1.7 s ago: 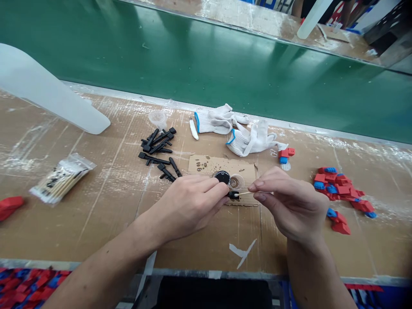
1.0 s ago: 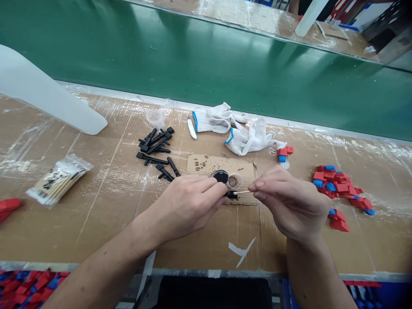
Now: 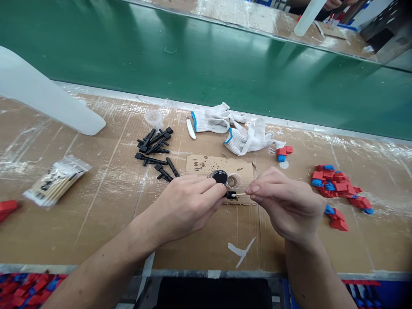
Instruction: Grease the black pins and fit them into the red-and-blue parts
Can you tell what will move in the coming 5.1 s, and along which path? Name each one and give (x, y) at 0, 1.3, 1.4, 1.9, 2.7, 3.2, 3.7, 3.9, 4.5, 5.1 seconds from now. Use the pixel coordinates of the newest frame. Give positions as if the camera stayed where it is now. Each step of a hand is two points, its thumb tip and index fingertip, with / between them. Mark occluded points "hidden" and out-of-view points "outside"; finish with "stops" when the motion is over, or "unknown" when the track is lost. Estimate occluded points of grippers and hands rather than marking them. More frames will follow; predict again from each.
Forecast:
black plastic pin: (228, 195) (228, 199) (229, 200) (227, 215) (257, 254) (257, 262) (250, 260) (249, 267) (247, 282) (252, 287)
cotton swab: (246, 194) (245, 181) (243, 181) (241, 185) stops
red-and-blue plastic part: (336, 219) (336, 219) (336, 219) (336, 219) (300, 250) (280, 259) (285, 265) (290, 263) (289, 286) (284, 299)
left hand: (223, 195)/(225, 196) (222, 199)/(224, 204) (221, 201)/(224, 205) (222, 214)/(228, 218) (270, 273)/(254, 249) (264, 255)/(250, 256) (263, 283)/(265, 241) (267, 283)/(262, 240) (266, 288)/(259, 254) (268, 301)/(245, 251)
right hand: (251, 195)/(250, 193) (262, 182)/(258, 180) (249, 183)/(243, 184) (387, 212)/(393, 203) (277, 276)/(302, 240) (256, 284)/(277, 247) (260, 282)/(281, 244) (260, 272)/(280, 249) (259, 293)/(273, 272) (251, 272)/(251, 282)

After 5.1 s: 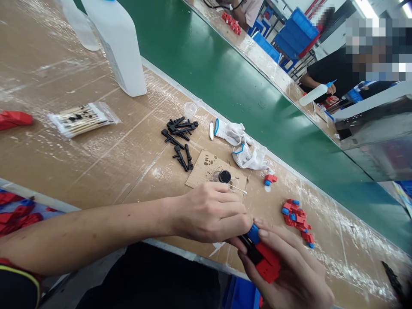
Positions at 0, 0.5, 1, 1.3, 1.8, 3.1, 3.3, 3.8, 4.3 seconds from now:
black plastic pin: (247, 245) (251, 233) (250, 231) (249, 234) (247, 232) (246, 243) (241, 246) (234, 256) (238, 259)
red-and-blue plastic part: (265, 256) (273, 241) (268, 232) (268, 236) (268, 234) (268, 265) (268, 271) (261, 274) (265, 284)
left hand: (258, 251)/(244, 225) (261, 247)/(264, 213) (258, 249)/(251, 214) (259, 254)/(251, 219) (261, 252)/(250, 219) (251, 277)/(260, 248) (254, 286)/(258, 255) (254, 301)/(258, 265) outside/(263, 274)
right hand: (244, 240)/(254, 235) (251, 245)/(282, 225) (245, 237)/(269, 216) (245, 243)/(266, 221) (248, 250)/(268, 215) outside/(267, 248) (244, 299)/(260, 254) (234, 268)/(252, 250) (228, 277)/(239, 266)

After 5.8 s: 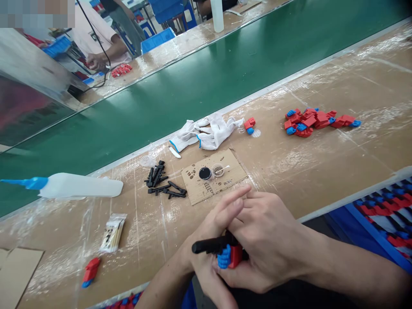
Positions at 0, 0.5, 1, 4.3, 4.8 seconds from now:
black plastic pin: (212, 245) (200, 256) (217, 259) outside outside
red-and-blue plastic part: (230, 256) (220, 267) (229, 257) outside outside
right hand: (219, 255)/(230, 236) (211, 260)/(230, 252) (215, 253)/(224, 236) outside outside

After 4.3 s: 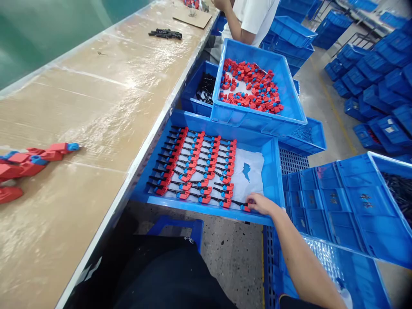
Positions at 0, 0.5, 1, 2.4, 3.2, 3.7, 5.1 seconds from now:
right hand: (245, 206)/(245, 203) (260, 183)/(259, 185) (79, 231)/(83, 236) unknown

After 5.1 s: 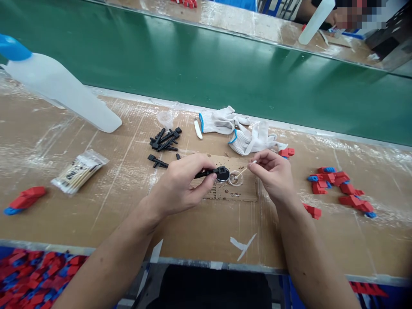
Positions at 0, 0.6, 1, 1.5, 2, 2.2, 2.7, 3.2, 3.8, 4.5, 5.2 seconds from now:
cotton swab: (245, 169) (255, 179) (247, 186) (248, 189) (250, 187) (250, 189) (249, 188) (240, 180) (236, 179) stops
black plastic pin: (210, 173) (221, 182) (223, 187) (224, 188) (224, 189) (223, 189) (223, 189) (220, 188) (245, 225) (262, 238) (274, 255)
red-and-blue plastic part: (313, 211) (313, 211) (313, 211) (313, 211) (313, 211) (313, 211) (313, 211) (313, 211) (314, 209) (291, 217) (298, 220)
left hand: (213, 174)/(215, 174) (225, 185)/(227, 186) (226, 188)/(230, 189) (225, 189)/(230, 190) (225, 190)/(230, 190) (225, 191)/(230, 191) (224, 190)/(229, 190) (226, 192)/(228, 189) (244, 224)/(250, 230) (258, 246)/(272, 242) (277, 265)/(248, 270)
right hand: (249, 164)/(253, 163) (261, 174)/(269, 178) (249, 187)/(251, 186) (252, 189)/(255, 192) (255, 188)/(260, 191) (254, 191)/(260, 193) (254, 190)/(260, 192) (246, 185)/(243, 181) (310, 214)/(305, 201) (287, 221)/(288, 205) (288, 265)/(278, 244)

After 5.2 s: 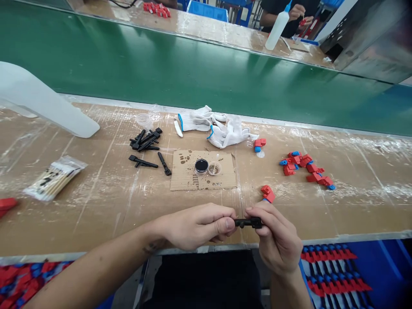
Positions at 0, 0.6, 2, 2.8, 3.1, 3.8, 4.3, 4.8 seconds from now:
black plastic pin: (243, 222) (237, 224) (230, 195) (235, 207) (235, 215) (233, 222) (231, 228) (218, 227)
red-and-blue plastic part: (267, 195) (267, 195) (250, 208) (251, 220) (251, 232) (248, 232) (249, 243) (238, 236)
left hand: (242, 226)/(223, 239) (237, 224)/(215, 237) (228, 197)/(231, 198) (229, 207)/(233, 213) (231, 214)/(234, 222) (232, 222)/(227, 234) (241, 265)/(245, 222) (245, 273)/(239, 226)
right hand: (255, 229)/(245, 213) (249, 227)/(238, 219) (236, 218)/(260, 191) (234, 225)/(252, 197) (229, 237)/(241, 204) (225, 239)/(240, 224) (234, 276)/(241, 223) (222, 244)/(233, 219)

